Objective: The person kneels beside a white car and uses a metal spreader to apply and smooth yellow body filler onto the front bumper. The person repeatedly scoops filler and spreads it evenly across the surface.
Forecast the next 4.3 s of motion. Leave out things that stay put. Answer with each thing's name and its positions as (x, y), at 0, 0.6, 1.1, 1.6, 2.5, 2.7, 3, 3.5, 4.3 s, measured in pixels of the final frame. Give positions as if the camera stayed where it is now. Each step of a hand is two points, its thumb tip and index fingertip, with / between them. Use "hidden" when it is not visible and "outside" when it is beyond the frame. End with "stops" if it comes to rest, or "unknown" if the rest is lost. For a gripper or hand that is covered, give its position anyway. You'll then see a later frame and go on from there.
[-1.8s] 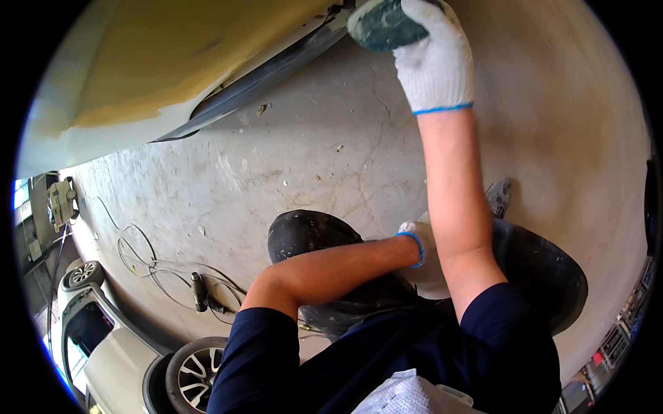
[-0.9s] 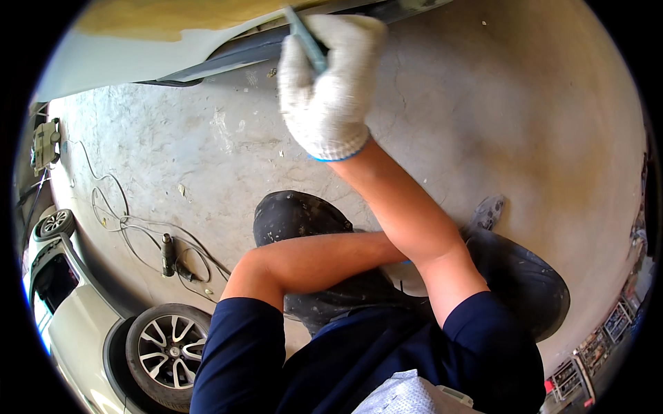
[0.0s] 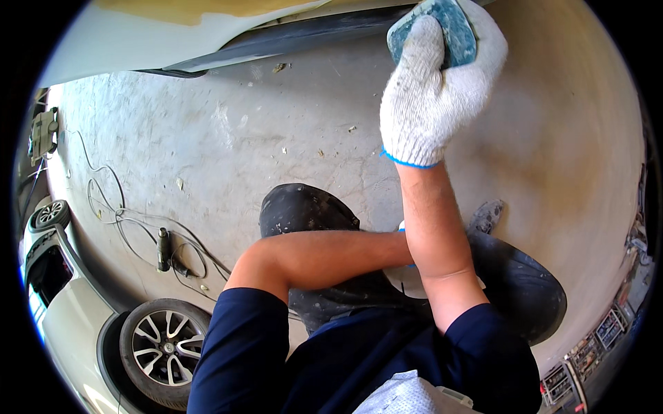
green plastic filler spreader: (439, 33) (298, 67) (287, 41) (385, 27) (341, 39) (407, 47) (355, 73) (515, 106) (470, 93)
left hand: (440, 256)/(442, 246) (439, 254)/(440, 245) (437, 252)/(437, 244) (444, 252)/(443, 244) (436, 241)/(432, 232) (422, 236)/(418, 227) (412, 225)/(407, 217) (420, 124)/(406, 122) (422, 127)/(403, 120)
right hand: (416, 19)/(446, 9) (291, 55)/(294, 28) (288, 43)/(286, 20) (354, 26)/outside (331, 53)/(327, 11) (378, 42)/(399, 12) (359, 69)/(369, 43) (514, 107)/(516, 94) (477, 98)/(475, 88)

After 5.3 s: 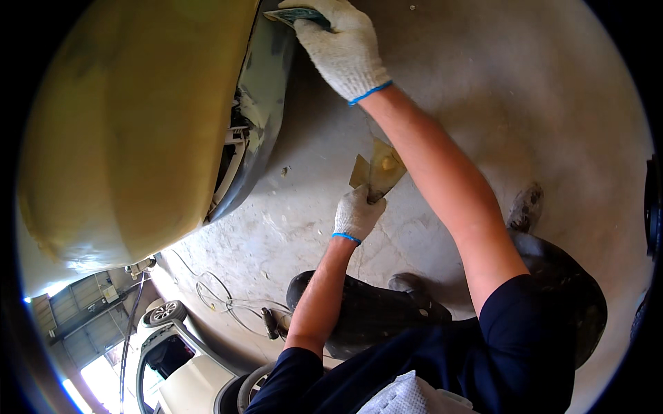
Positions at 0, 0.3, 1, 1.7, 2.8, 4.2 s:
green plastic filler spreader: (296, 16) (293, 13) (284, 58) (298, 44) (302, 75) (290, 61)
pair of metal putty knives with yellow filler: (379, 172) (381, 173) (371, 187) (378, 182) (369, 198) (377, 194)
left hand: (382, 200)/(372, 198) (385, 201)/(374, 200) (382, 207)/(372, 206) (382, 208)/(370, 207) (386, 213)/(379, 206) (380, 220)/(367, 219)
right hand: (304, 21)/(289, 10) (304, 24)/(288, 13) (289, 66)/(273, 54) (306, 31)/(295, 18) (294, 87)/(286, 71) (314, 35)/(310, 22)

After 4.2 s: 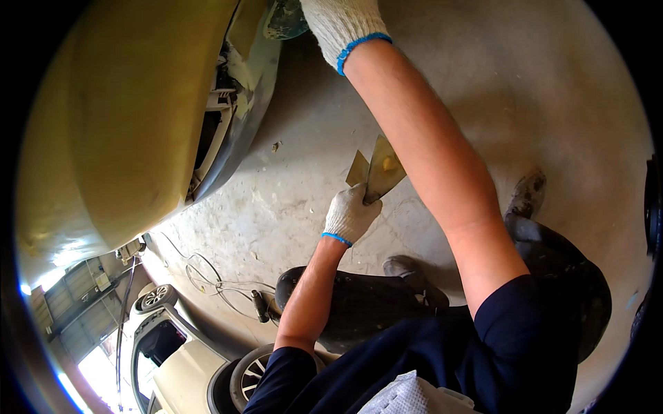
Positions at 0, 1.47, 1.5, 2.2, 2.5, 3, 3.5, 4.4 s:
green plastic filler spreader: (286, 19) (292, 42) (285, 44) (271, 57) (264, 65) (277, 41) hidden hidden
pair of metal putty knives with yellow filler: (376, 172) (375, 174) (373, 177) (378, 180) (374, 192) (373, 191) (383, 186) (385, 184)
right hand: outside (300, 6)/outside (298, 7)/outside (292, 10)/outside (265, 67)/(254, 56) (277, 46)/(269, 32) (277, 44)/(264, 32) (310, 25)/(301, 6)

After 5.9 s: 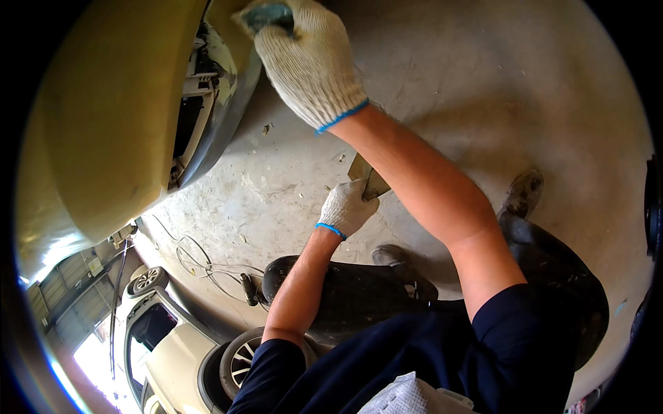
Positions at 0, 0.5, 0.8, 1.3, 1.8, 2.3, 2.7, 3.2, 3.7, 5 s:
green plastic filler spreader: (265, 18) (262, 54) (262, 75) (267, 67) (259, 94) (253, 119) (258, 112) (265, 104) (265, 103) (257, 43)
pair of metal putty knives with yellow filler: (369, 177) (375, 172) (375, 176) (365, 189) (370, 177) (379, 165) (366, 184) (385, 165) (391, 159) hidden
left hand: (375, 199)/(363, 196) (370, 202)/(358, 201) (373, 202)/(361, 200) (372, 204)/(363, 200) (370, 204)/(358, 202) (370, 205)/(367, 194) (365, 209)/(355, 207) (371, 203)/(369, 192) (371, 201)/(371, 180) (374, 201)/(368, 187)
right hand: (271, 18)/(263, 6) (268, 3)/outside (277, 55)/(257, 55) (271, 69)/(255, 60) (287, 25)/(277, 9) (264, 116)/(251, 111) (292, 24)/(280, 17) (268, 102)/(262, 93) (267, 87)/(268, 84) (271, 67)/(272, 56)

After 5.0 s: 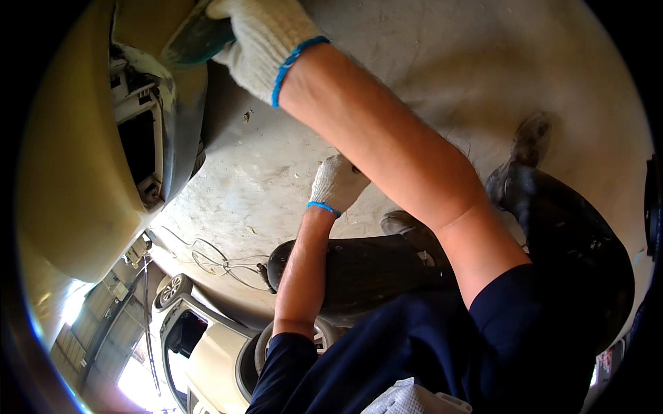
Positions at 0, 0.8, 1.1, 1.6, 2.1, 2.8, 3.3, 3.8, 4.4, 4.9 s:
green plastic filler spreader: (199, 36) (203, 101) (236, 91) (224, 68) outside outside outside hidden hidden hidden
pair of metal putty knives with yellow filler: hidden (375, 134) (376, 128) (345, 161) (360, 145) (355, 152) (365, 146) (368, 143) stops
left hand: (370, 170)/(362, 155) (362, 177)/(358, 157) (362, 171)/(358, 151) (365, 173)/(354, 169) stops
right hand: (220, 55)/(219, 43) (210, 79)/(204, 81) (236, 80)/(230, 75) (224, 40)/(214, 40) outside outside outside outside unknown

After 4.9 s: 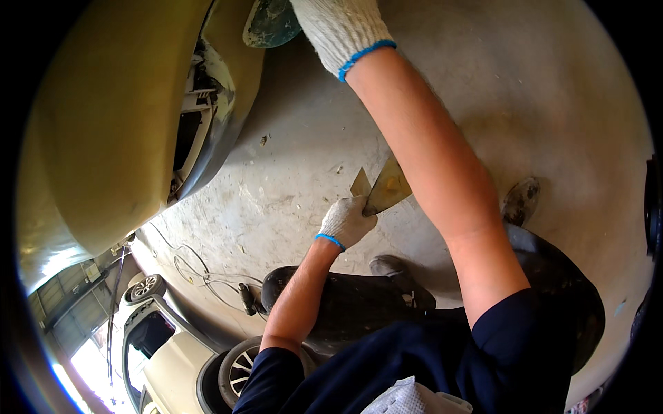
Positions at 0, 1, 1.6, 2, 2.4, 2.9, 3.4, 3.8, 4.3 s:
green plastic filler spreader: hidden hidden hidden (297, 8) (296, 14) outside (327, 36) (252, 61) (254, 53)
pair of metal putty knives with yellow filler: (381, 187) (386, 185) (385, 185) (393, 181) (392, 181) (388, 181) (373, 168) (402, 172) (405, 177)
left hand: (374, 215)/(363, 211) (380, 209)/(369, 206) (376, 210)/(370, 205) (383, 209)/(375, 203) (380, 209)/(374, 202) (379, 210)/(371, 204) (368, 199)/(361, 196) (385, 203)/(386, 197) (384, 207)/(387, 199)

